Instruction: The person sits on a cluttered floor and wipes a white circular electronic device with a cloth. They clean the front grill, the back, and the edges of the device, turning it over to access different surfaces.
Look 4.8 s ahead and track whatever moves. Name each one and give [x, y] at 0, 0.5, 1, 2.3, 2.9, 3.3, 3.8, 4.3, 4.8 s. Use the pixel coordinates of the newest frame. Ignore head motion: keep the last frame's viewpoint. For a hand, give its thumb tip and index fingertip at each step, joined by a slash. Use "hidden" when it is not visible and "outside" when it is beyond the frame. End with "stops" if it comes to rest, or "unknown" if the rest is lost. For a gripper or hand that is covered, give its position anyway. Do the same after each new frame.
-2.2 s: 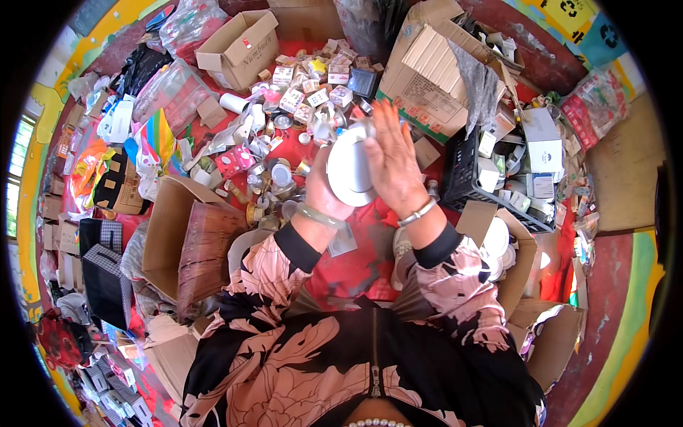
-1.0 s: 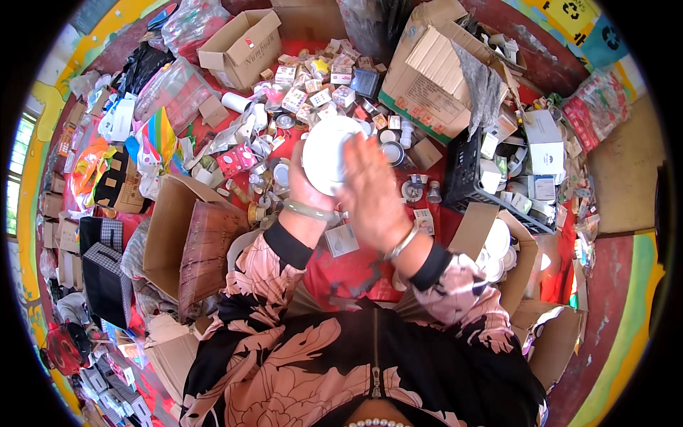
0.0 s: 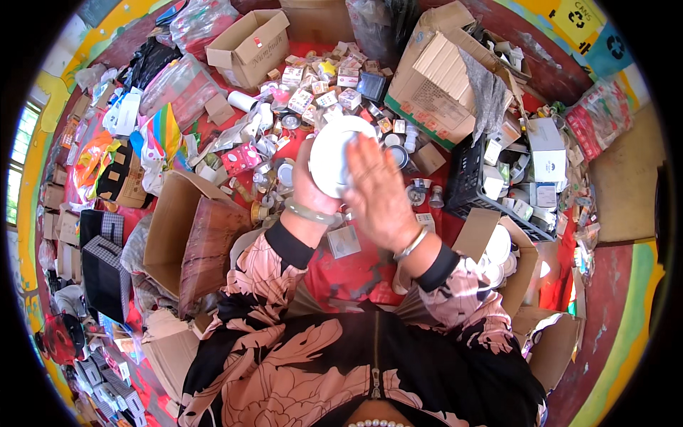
white round light fixture with wire: [341, 157] [359, 171] [371, 170] [351, 160] [333, 153] [351, 160] [352, 164] [342, 148] [401, 137]
small off-white cloth: hidden hidden hidden [315, 172] [436, 146] [368, 164] [351, 191] [390, 157] [433, 146]
left hand: [316, 141]/[345, 131] [331, 146]/[359, 133] [322, 171]/[349, 145] [311, 157]/[334, 140] [302, 134]/[329, 120] [320, 139]/[354, 130] [330, 142]/[359, 140] [316, 130]/[345, 117] [354, 149]/[371, 162]
right hand: [345, 188]/[355, 139] [355, 166]/[367, 119] [334, 198]/[331, 150] [332, 217]/[324, 173] [441, 132]/[434, 133] [379, 177]/[373, 169] [375, 187]/[368, 177] [396, 170]/[390, 155] [427, 138]/[424, 138]

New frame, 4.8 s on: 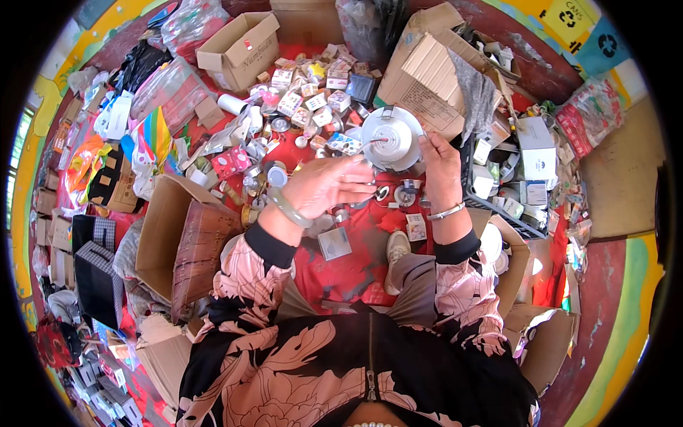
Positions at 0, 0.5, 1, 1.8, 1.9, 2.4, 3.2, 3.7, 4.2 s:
white round light fixture with wire: [392, 139] [371, 155] [354, 152] [366, 187] [365, 187] [365, 174] [365, 177] [401, 137] [355, 144]
small off-white cloth: [424, 147] [407, 145] [412, 156] [399, 184] [398, 184] [388, 150] [396, 172] [420, 163] [370, 175]
left hand: [345, 151]/[362, 164] [356, 157]/[368, 135] [344, 155]/[348, 130] [367, 191]/[376, 167] [368, 193]/[377, 168] [356, 172]/[363, 151] [357, 171]/[366, 153] [335, 148]/[339, 153] [340, 144]/[353, 136]
right hand: [417, 139]/[415, 139] [408, 147]/[400, 143] [436, 143]/[427, 140] [386, 173]/[385, 166] [384, 175]/[383, 170] [384, 151]/[377, 150] [387, 158]/[382, 168] [431, 135]/[419, 138] [383, 155]/[368, 157]

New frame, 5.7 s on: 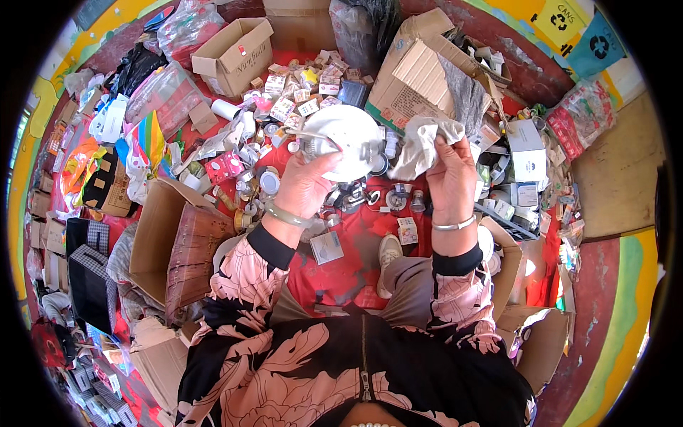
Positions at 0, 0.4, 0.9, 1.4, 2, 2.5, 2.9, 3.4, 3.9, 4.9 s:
white round light fixture with wire: [341, 143] [359, 163] [373, 193] [370, 192] [354, 166] [342, 154] [353, 170] [350, 154] [350, 145] [359, 159]
small off-white cloth: [423, 143] [396, 174] [397, 164] [396, 165] [413, 137] [355, 154] [355, 154] [353, 156] [355, 152] [369, 155]
left hand: [334, 157]/[332, 130] [360, 179]/[362, 153] [371, 209]/[382, 186] [365, 204]/[377, 184] [346, 180]/[352, 148] [337, 165]/[341, 141] [359, 185]/[363, 159] [342, 155]/[355, 143] [342, 151]/[353, 138] [348, 165]/[358, 151]
right hand: [439, 138]/[442, 124] [394, 162]/[401, 154] [394, 169]/[397, 159] [390, 176]/[393, 159] [421, 138]/[424, 115] [376, 179]/[368, 162] [377, 167]/[372, 156] [373, 163]/[365, 149] [378, 155]/[369, 141] [395, 149]/[386, 141]

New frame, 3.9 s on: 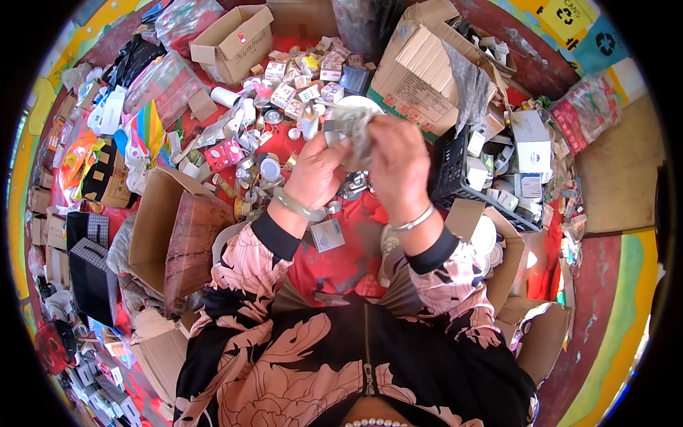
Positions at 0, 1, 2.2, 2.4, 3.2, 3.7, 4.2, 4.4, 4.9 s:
white round light fixture with wire: [352, 130] [362, 145] [361, 155] [364, 160] [355, 153] [367, 170] [359, 163] [361, 169] [359, 177]
small off-white cloth: [357, 137] [373, 140] [378, 143] [381, 148] [392, 149] [397, 150] [398, 164] [432, 137] [383, 160]
left hand: [344, 137]/[356, 123] [350, 150]/[360, 136] [375, 178]/[371, 146] [373, 180]/[371, 151] [356, 171]/[361, 135] [366, 184]/[372, 146] [365, 180]/[371, 147] [367, 183]/[374, 154] [367, 191]/[369, 172]
right hand: [382, 141]/[372, 126] [399, 135]/[391, 126] [397, 143]/[389, 133] [395, 152]/[384, 143] [398, 155]/[394, 132] [397, 148]/[394, 144] [398, 155]/[396, 149] [439, 136]/[436, 128] [384, 161]/[388, 158]

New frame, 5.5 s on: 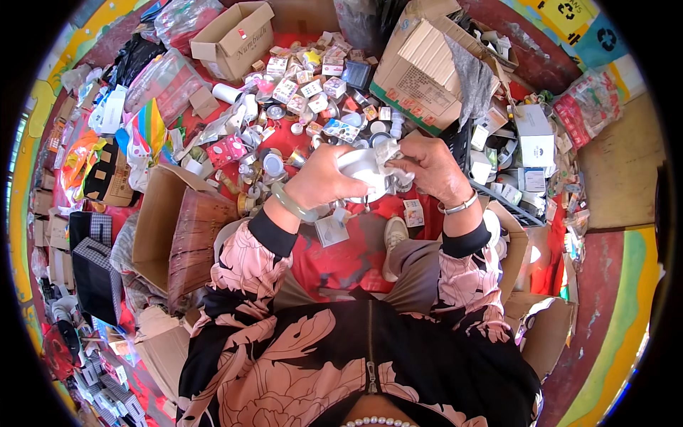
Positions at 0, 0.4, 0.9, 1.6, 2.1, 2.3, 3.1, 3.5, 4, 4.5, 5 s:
white round light fixture with wire: [363, 175] [384, 147] [383, 173] [365, 152] [373, 175] [352, 140] [341, 131] [346, 125] [348, 122] [332, 110] [335, 112]
small off-white cloth: [393, 163] [422, 129] [394, 152] [407, 154] [376, 144] [401, 153] [355, 105] [395, 115] [356, 133] [407, 94] [360, 130]
left hand: [369, 194]/[372, 173] [358, 165]/[367, 127] [378, 200]/[387, 167] [362, 175]/[368, 138] [372, 195]/[381, 166] [343, 157]/[349, 125] [338, 136]/[340, 114] [338, 132]/[339, 108] [341, 129]/[343, 113] [317, 112]/[319, 94] [330, 121]/[328, 99]
right hand: [391, 166]/[399, 159] [415, 128]/[410, 124] [395, 157]/[397, 153] [399, 151]/[398, 154] [379, 147]/[388, 147] [401, 149]/[406, 149] [358, 157]/[349, 121] [413, 128]/[409, 110] [361, 134]/[357, 125] [417, 108]/[416, 92] [371, 124]/[368, 122]

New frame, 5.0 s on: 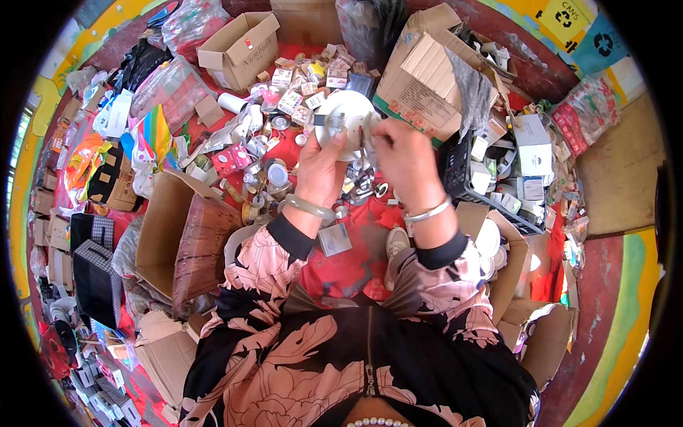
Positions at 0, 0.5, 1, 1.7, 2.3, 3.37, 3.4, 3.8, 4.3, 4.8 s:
white round light fixture with wire: [346, 124] [341, 119] [338, 122] [322, 117] [348, 139] [343, 150] [344, 150] [363, 193] [359, 192] [351, 202]
small off-white cloth: [369, 141] [358, 134] [345, 117] [362, 140] [372, 152] [392, 194] [392, 194] [390, 200] [412, 162] [391, 194]
left hand: [342, 132]/[339, 111] [322, 123]/[332, 111] [322, 127]/[330, 114] [299, 120]/[309, 104] [341, 136]/[325, 103] [353, 164]/[353, 165] [352, 163]/[352, 164] [369, 178]/[372, 171] [366, 175]/[368, 170] [365, 178]/[368, 177]
right hand: [380, 136]/[377, 133] [350, 165]/[347, 153] [356, 137]/[352, 128] [371, 143]/[370, 123] [381, 142]/[382, 140] [390, 179]/[393, 179] [393, 179]/[395, 179] [380, 174]/[380, 180] [413, 147]/[397, 146] [380, 176]/[380, 178]

